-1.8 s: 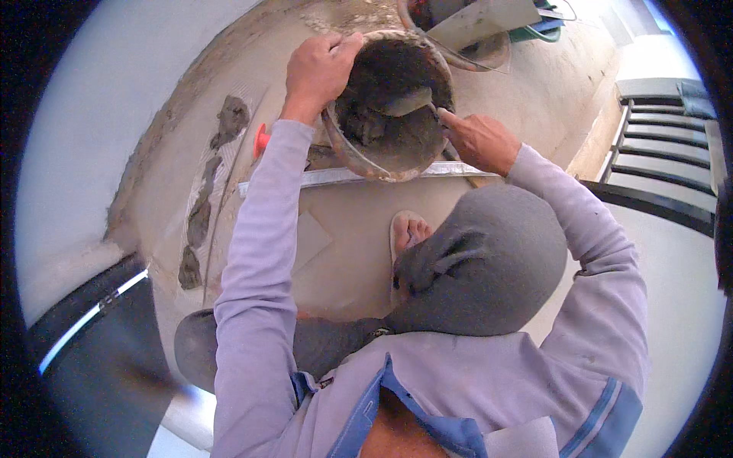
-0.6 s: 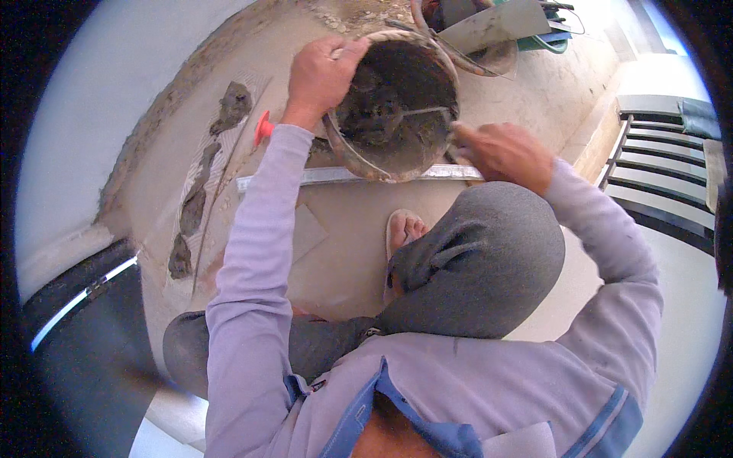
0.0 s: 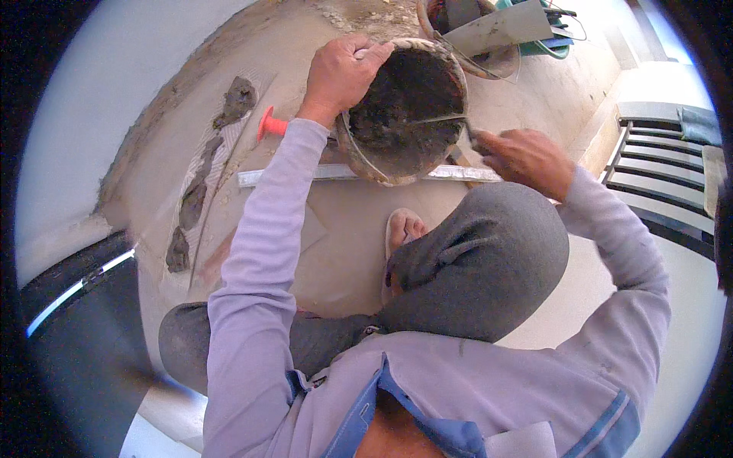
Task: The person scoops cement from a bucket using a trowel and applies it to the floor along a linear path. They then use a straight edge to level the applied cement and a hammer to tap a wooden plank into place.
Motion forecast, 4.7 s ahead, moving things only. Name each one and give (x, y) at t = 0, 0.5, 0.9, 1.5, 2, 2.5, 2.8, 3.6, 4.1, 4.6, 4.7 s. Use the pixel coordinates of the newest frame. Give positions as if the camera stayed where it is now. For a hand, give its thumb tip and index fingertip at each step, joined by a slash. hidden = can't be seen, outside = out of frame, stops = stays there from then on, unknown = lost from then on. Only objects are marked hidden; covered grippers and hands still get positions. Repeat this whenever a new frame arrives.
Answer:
cement bucket with rope-like rim: (403, 111) (404, 113) (407, 110) (408, 111) (409, 114) (410, 116) (399, 110) (390, 86) (383, 78) stops
steel trowel with wooden handle: (441, 120) (442, 122) (414, 127) (411, 114) (449, 123) (423, 141) (415, 140) (348, 35) (225, 104) (221, 83) (234, 99)
left hand: (389, 46)/(370, 58) (400, 49)/(385, 49) (402, 46)/(380, 48) (399, 46)/(379, 50) (403, 54)/(383, 60) (397, 56)/(380, 74) (377, 54)/(361, 78) (323, 83)/(336, 93) (357, 91)/(341, 91) (351, 87)/(336, 86) (357, 86)/(345, 87)
right hand: (485, 160)/(480, 141) (492, 156)/(479, 133) (472, 158)/(455, 129) (464, 149)/(449, 125) (485, 150)/(487, 153) (468, 175)/(457, 164) (464, 167)/(453, 170) (470, 70)/(432, 63) (279, 75)/(256, 74) (279, 85)/(272, 72) (278, 97)/(281, 84)

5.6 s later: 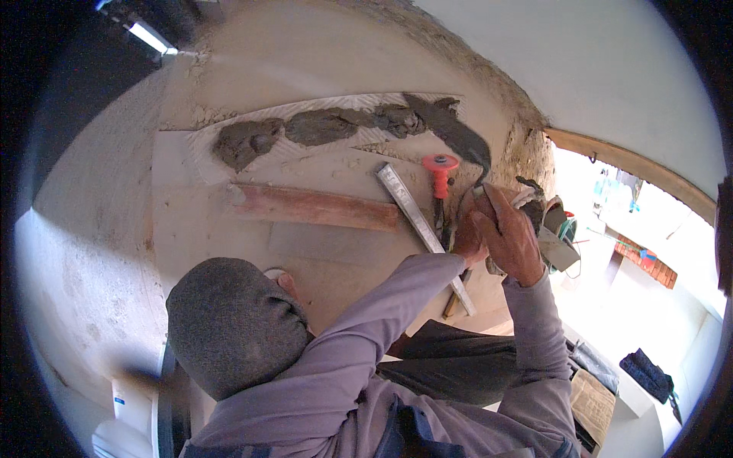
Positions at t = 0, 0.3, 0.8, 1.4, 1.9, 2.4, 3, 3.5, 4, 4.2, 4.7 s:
cement bucket with rope-like rim: (513, 223) (513, 223) (513, 223) (513, 223) (513, 223) (513, 223) (510, 242) (510, 249) stops
steel trowel with wooden handle: (458, 136) (433, 159) (478, 152) (547, 254) (532, 253) (534, 238) (510, 244) (510, 254) (502, 258) (502, 259) (509, 270)
left hand: (504, 225)/(493, 200) (497, 238)/(486, 212) (500, 241)/(491, 211) (483, 218)/(469, 196) (448, 187)/(440, 162) (477, 214)/(469, 208) (497, 234)/(486, 224) (497, 230)/(489, 225) (492, 231)/(482, 227) (493, 233)/(484, 228) (489, 232)/(480, 222)
right hand: (480, 216)/(484, 187) (456, 222)/(455, 209) (504, 209)/(496, 202) (558, 288)/(560, 280) (537, 291)/(539, 278) (539, 260)/(538, 260) (524, 264)/(525, 256) (523, 274)/(530, 272) (518, 278)/(521, 275) (520, 282)/(519, 276) (529, 304)/(528, 310)

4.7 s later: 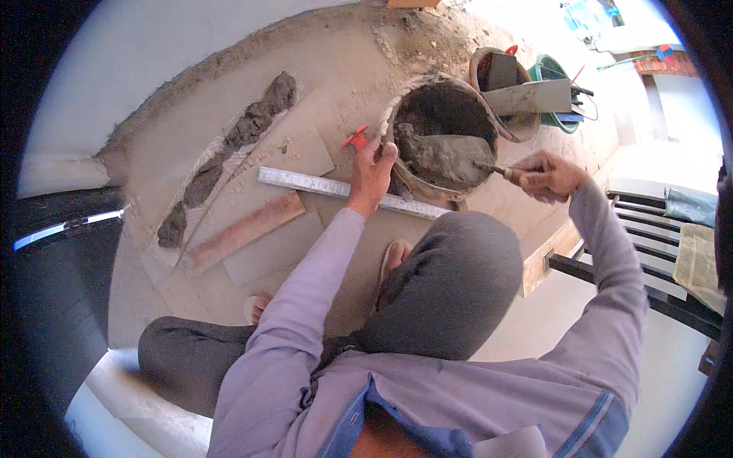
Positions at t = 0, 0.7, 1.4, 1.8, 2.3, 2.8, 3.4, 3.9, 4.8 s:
cement bucket with rope-like rim: (440, 136) (438, 133) (438, 133) (438, 133) (438, 133) (438, 133) (438, 133) (441, 119) (438, 117)
steel trowel with wooden handle: (460, 159) (353, 109) (319, 85) (311, 86) (334, 67) (325, 71) (499, 118) (459, 110) (449, 116)
left hand: (387, 141)/(390, 139) (274, 388)/(263, 354) (244, 385)/(241, 342) (240, 379)/(244, 335) (237, 375)/(244, 332) (238, 367)/(244, 327) (363, 138)/(348, 146) (402, 87)/(398, 92) (395, 68)/(390, 84)
right hand: (520, 180)/(531, 189) (399, 168)/(389, 167) (342, 139)/(338, 114) (343, 144)/(337, 116) (345, 117)/(351, 97) (344, 124)/(346, 104) (547, 176)/(544, 154) (488, 142)/(491, 136) (467, 156)/(467, 133)

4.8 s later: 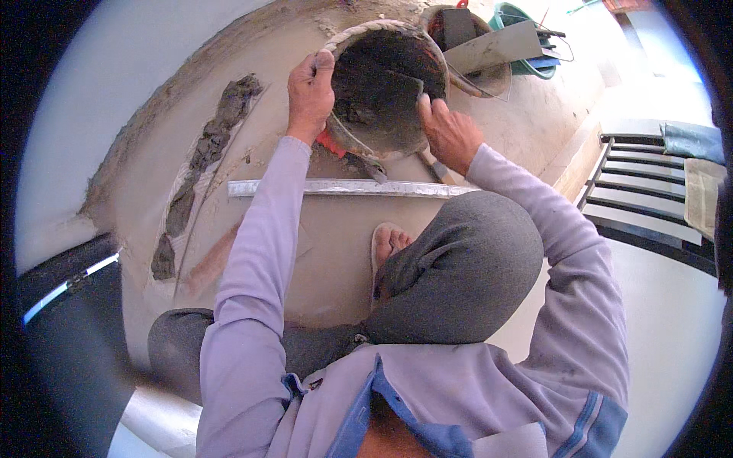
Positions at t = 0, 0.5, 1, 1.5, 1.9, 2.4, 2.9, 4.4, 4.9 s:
cement bucket with rope-like rim: (384, 90) (396, 97) (393, 95) (406, 92) (399, 88) (411, 95) stops
steel trowel with wooden handle: (404, 87) (422, 112) (397, 123) (404, 122) (425, 104) (221, 139) (157, 226) (128, 266) (166, 248)
left hand: (328, 52)/(331, 70) (362, 60)/(363, 60) (356, 64)/(359, 71) (331, 89)/(339, 84) (326, 89)/(338, 89) (346, 115)/(359, 118) (341, 104)/(351, 115) (347, 108)/(342, 99) (334, 111)/(325, 104)
right hand: (433, 125)/(429, 101) (453, 136)/(446, 122) (434, 141)/(436, 141) (453, 138)/(452, 147) (497, 138)/(489, 142) (271, 108)/(304, 95) (161, 205)/(179, 186) (153, 252)/(137, 251) (186, 240)/(179, 224)

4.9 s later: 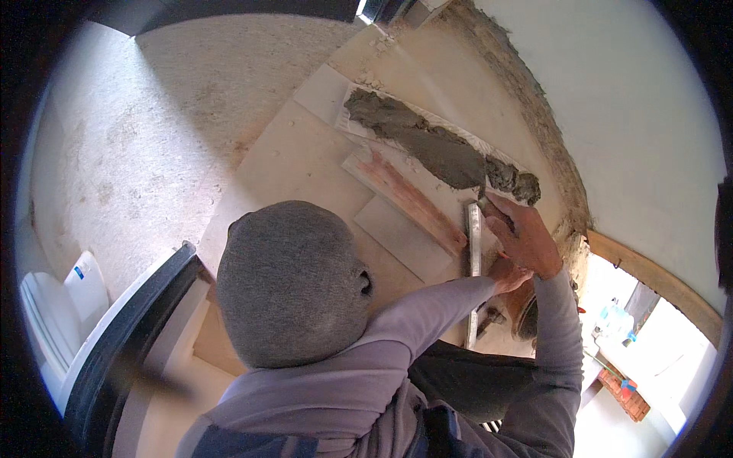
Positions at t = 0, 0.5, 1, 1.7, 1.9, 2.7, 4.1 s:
cement bucket with rope-like rim: (522, 307) (522, 307) (522, 307) (522, 307) (522, 307) (544, 299) (540, 307)
steel trowel with wooden handle: (451, 158) (452, 162) (444, 161) (598, 332) (568, 339) (531, 300) (543, 302)
left hand: (529, 276)/(529, 265) (528, 273)/(529, 259) (523, 275)/(524, 259) (543, 295)/(528, 283) (543, 278)/(526, 266) (582, 280)/(570, 276) (565, 288)/(549, 283)
right hand: (492, 220)/(490, 196) (492, 220)/(489, 202) (485, 224)/(480, 206) (586, 400)/(605, 382) (558, 386)/(571, 371) (507, 329)/(524, 319) (513, 328)/(533, 321)

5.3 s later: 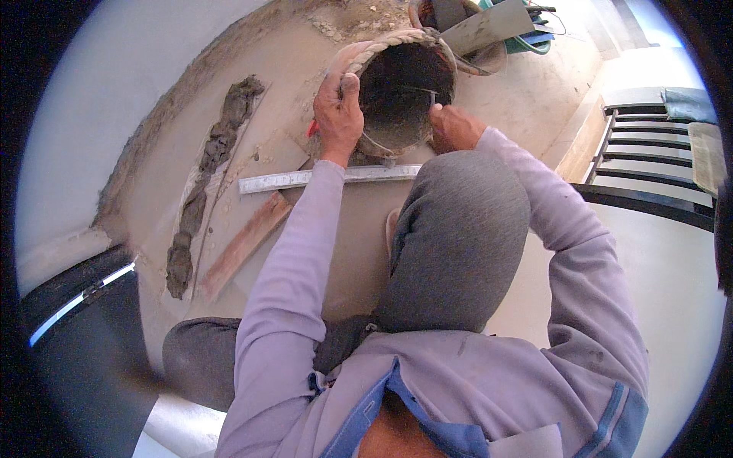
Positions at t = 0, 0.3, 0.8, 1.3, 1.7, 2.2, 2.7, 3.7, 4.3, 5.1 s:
cement bucket with rope-like rim: (395, 95) (398, 91) (389, 94) (393, 100) (382, 87) (370, 68) stops
steel trowel with wooden handle: (415, 94) (418, 108) (413, 98) (404, 106) (380, 110) (402, 74) (206, 136) (206, 170) (212, 161) (469, 43)
left hand: (356, 74)/(354, 66) (371, 87)/(363, 77) (339, 81)/(340, 98) (342, 84)/(344, 83) (317, 85)/(329, 97) (328, 86)/(337, 83) (379, 90)/(337, 82) (386, 89)/(365, 82) (381, 82)/(365, 77) (308, 71)/(334, 79)
right hand: (434, 131)/(438, 124) (440, 136)/(443, 128) (426, 132)/(434, 125) (426, 128)/(436, 132) (429, 117)/(414, 130) (484, 93)/(456, 100) (276, 116)/(256, 104) (263, 153)/(238, 147) (267, 148)/(249, 138) (495, 132)/(495, 108)

